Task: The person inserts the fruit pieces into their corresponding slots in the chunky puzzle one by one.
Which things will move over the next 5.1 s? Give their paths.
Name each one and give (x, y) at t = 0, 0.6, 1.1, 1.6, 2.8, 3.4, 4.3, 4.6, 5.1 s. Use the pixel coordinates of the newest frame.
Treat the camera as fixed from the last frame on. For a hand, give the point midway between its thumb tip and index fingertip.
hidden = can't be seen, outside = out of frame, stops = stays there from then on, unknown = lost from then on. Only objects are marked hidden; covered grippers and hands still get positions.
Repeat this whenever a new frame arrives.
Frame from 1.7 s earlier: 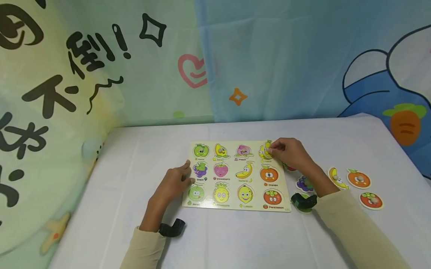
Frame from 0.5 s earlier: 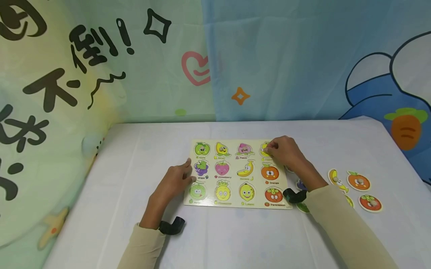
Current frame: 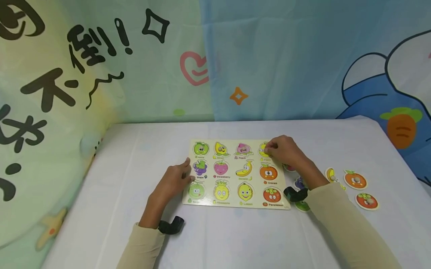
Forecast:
purple grape puzzle piece: (300, 183) (300, 183) (300, 183) (304, 184) (282, 169) (252, 161) (211, 163) (204, 166) (202, 166)
right hand: (272, 149) (279, 152) (293, 157) (306, 176) (287, 165) (259, 159) (220, 161) (213, 163) (213, 165)

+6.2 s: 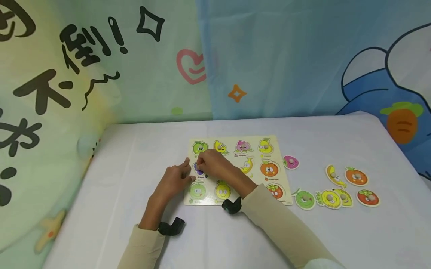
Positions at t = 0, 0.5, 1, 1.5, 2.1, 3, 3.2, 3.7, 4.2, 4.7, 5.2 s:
pink strawberry puzzle piece: (291, 162) (291, 162) (291, 162) (291, 162) (291, 162) (291, 164) (290, 162) (281, 155) (252, 153) (234, 159) (224, 165)
right hand: (207, 165) (209, 163) (225, 152) (249, 152) (287, 151) (295, 160) (294, 158) (287, 152) (259, 151) (242, 158) (233, 163)

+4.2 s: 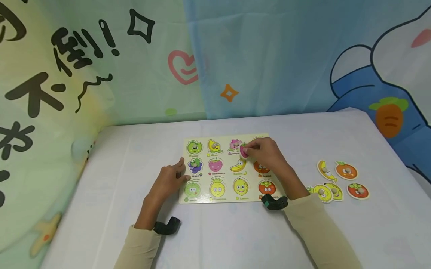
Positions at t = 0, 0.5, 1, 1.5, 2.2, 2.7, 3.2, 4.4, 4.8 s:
pink strawberry puzzle piece: (244, 151) (227, 157) (217, 163) stops
right hand: (252, 149) (235, 156) (226, 161) (223, 162) (222, 164) (222, 164) (222, 159) (263, 142) (300, 143)

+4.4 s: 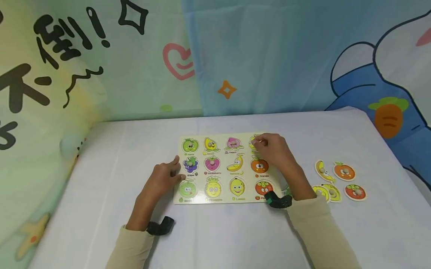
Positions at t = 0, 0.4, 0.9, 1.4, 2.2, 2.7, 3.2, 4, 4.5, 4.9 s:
yellow banana puzzle piece: (323, 172) (323, 172) (323, 172) (321, 169) (301, 158) (282, 153) (258, 154) (237, 162) stops
right hand: (261, 141) (299, 143) (325, 162) (324, 170) (307, 158) (289, 152) (266, 154) (247, 162) stops

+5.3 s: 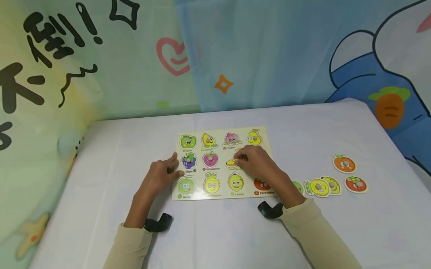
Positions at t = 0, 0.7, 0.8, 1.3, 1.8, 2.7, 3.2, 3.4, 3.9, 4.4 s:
orange fruit puzzle piece: (344, 164) (344, 164) (344, 164) (344, 164) (344, 164) (344, 164) (341, 165) (335, 162) (323, 156) (294, 155)
right hand: (243, 159) (242, 158) (244, 158) (263, 147) (299, 147) (352, 161) (347, 163) (343, 160) (329, 154) (301, 154)

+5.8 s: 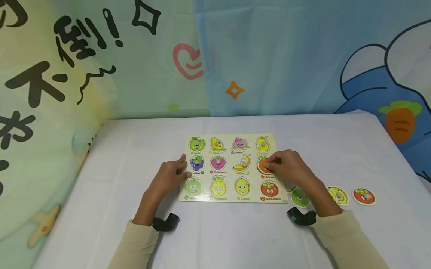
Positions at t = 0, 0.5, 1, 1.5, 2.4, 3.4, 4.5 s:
green melon puzzle piece: (300, 197) (300, 197) (300, 197) (300, 197) (300, 197) (296, 186) (236, 170)
right hand: (272, 164) (271, 165) (271, 162) (272, 158) (298, 173) (301, 183) (243, 170)

